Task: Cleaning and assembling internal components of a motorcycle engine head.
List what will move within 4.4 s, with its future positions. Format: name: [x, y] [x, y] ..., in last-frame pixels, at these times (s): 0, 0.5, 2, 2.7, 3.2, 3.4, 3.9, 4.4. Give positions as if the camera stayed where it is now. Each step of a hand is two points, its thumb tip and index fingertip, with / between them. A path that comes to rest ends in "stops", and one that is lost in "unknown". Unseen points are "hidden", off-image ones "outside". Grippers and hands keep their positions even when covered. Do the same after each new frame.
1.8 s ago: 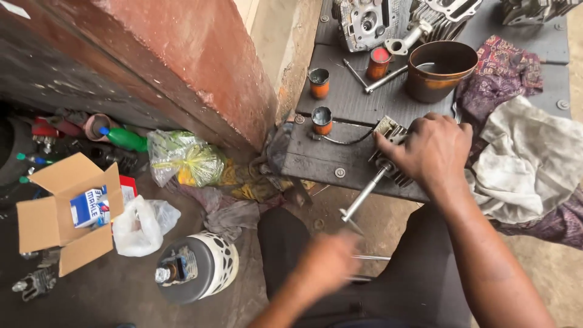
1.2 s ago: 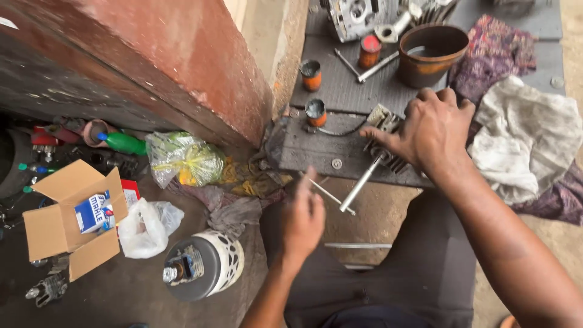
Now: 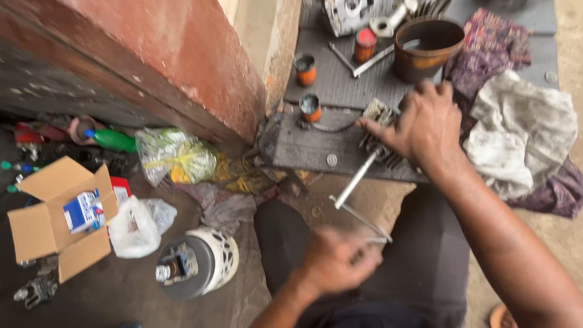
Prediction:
left hand: [361, 243]/[360, 232] [332, 212]/[337, 201] [362, 255]/[373, 228] [348, 228]/[356, 212] [336, 213]/[341, 200] [345, 225]/[349, 225] [340, 215]/[341, 205] [370, 247]/[376, 226]

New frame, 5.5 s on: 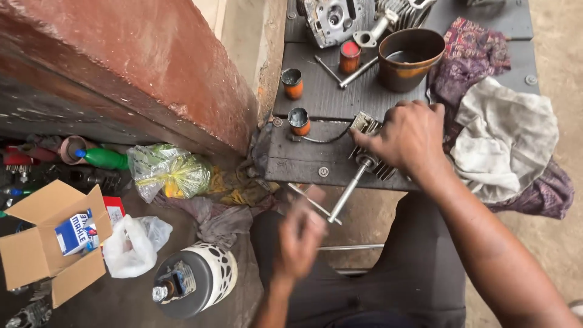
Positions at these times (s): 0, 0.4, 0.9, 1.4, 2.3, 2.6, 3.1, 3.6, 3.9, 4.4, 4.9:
left hand: [334, 237]/[337, 225] [323, 217]/[325, 198] [358, 262]/[359, 248] [323, 223]/[324, 208] [344, 242]/[346, 240] [334, 237]/[341, 232] [344, 242]/[347, 234] [319, 212]/[314, 211] [303, 188]/[309, 170] [304, 168]/[300, 171] [317, 218]/[318, 216]

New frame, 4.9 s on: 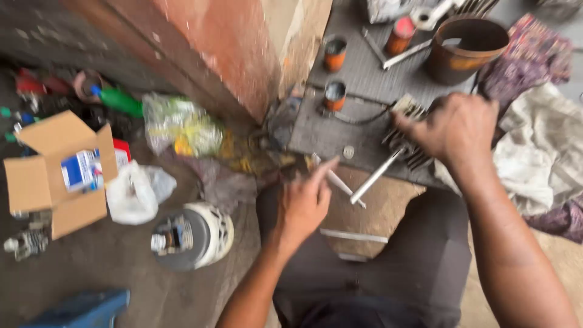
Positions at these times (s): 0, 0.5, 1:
left hand: [335, 203]/[336, 202] [387, 257]/[388, 245] [338, 198]/[341, 184]

